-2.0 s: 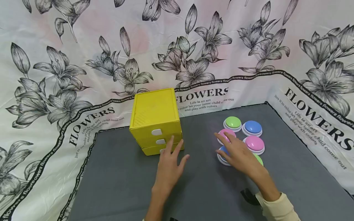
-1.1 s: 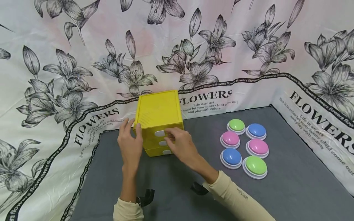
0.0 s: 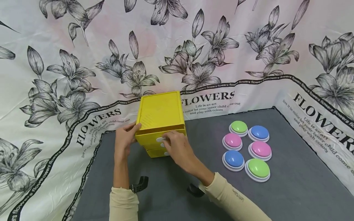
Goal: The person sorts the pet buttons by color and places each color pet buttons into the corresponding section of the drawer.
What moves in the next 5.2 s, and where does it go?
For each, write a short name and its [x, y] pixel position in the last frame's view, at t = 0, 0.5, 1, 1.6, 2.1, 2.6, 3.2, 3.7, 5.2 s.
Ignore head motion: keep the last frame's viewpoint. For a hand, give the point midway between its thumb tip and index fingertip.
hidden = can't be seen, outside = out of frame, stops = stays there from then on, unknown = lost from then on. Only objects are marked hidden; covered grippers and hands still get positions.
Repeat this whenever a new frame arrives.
yellow top drawer with white handle: [159, 138] [160, 143] [159, 146] [166, 155] stops
green pet button: [239, 128] [239, 128] [239, 128] [239, 128] [237, 127] [236, 127] [236, 125] [224, 114] [145, 146]
right hand: [164, 139] [164, 153] [164, 161] [187, 151] [229, 120] [234, 125] [233, 123] [223, 112] [145, 148]

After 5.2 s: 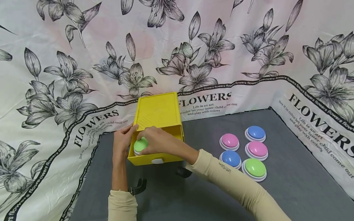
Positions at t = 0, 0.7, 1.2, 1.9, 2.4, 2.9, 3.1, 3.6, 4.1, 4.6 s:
green pet button: [254, 168] [254, 168] [254, 168] [254, 168] [252, 168] [249, 156] [248, 152] [216, 132] [176, 129] [166, 140]
right hand: [142, 147] [145, 148] [169, 135] [234, 146] [247, 167] unknown

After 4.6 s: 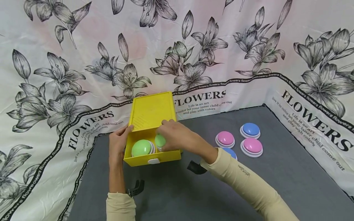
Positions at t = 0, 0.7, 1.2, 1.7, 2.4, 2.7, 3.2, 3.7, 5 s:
yellow top drawer with white handle: [154, 157] [154, 157] [153, 157] [154, 151] [153, 135] stops
yellow middle drawer with white handle: hidden hidden hidden hidden [156, 145] [156, 145] [157, 145] [157, 149] [158, 157]
right hand: [163, 145] [164, 147] [159, 159] [162, 154] [160, 135] [162, 138] [162, 145] [164, 154] [165, 171]

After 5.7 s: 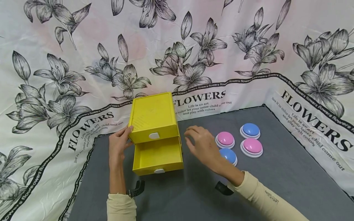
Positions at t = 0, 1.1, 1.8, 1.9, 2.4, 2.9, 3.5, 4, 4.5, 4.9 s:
pink pet button: [225, 139] [223, 139] [223, 140] [223, 140] [223, 139] [219, 134] [208, 132] [198, 137] [172, 147] [157, 151]
right hand: [188, 137] [219, 139] [220, 140] [220, 140] [220, 138] [216, 132] [206, 131] [197, 137] [171, 149] [156, 153]

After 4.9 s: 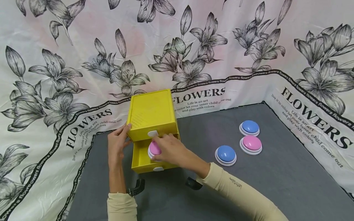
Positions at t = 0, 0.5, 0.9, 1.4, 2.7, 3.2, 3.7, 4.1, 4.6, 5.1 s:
pink pet button: [157, 149] [149, 154] stops
pink pet button: [251, 144] [251, 144] [251, 144] [251, 144] [249, 146] [249, 145] [249, 144] [240, 136] [197, 140] [166, 151]
right hand: [155, 151] [148, 156] [147, 157] [149, 153] [239, 139] [246, 143] [246, 143] [237, 134] [196, 140] [166, 153]

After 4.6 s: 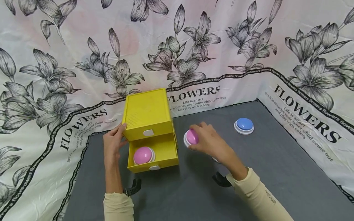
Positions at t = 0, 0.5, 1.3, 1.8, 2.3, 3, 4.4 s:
yellow middle drawer with white handle: [155, 157] [155, 157] [155, 157] [151, 163] [151, 142] stops
yellow bottom drawer with white handle: hidden hidden hidden hidden [154, 151] [155, 150] [158, 163]
pink pet button: [192, 138] [161, 149] [162, 152] [162, 152] hidden hidden hidden
right hand: [192, 138] [161, 151] [160, 149] [159, 163] [159, 144] [161, 152] [194, 150]

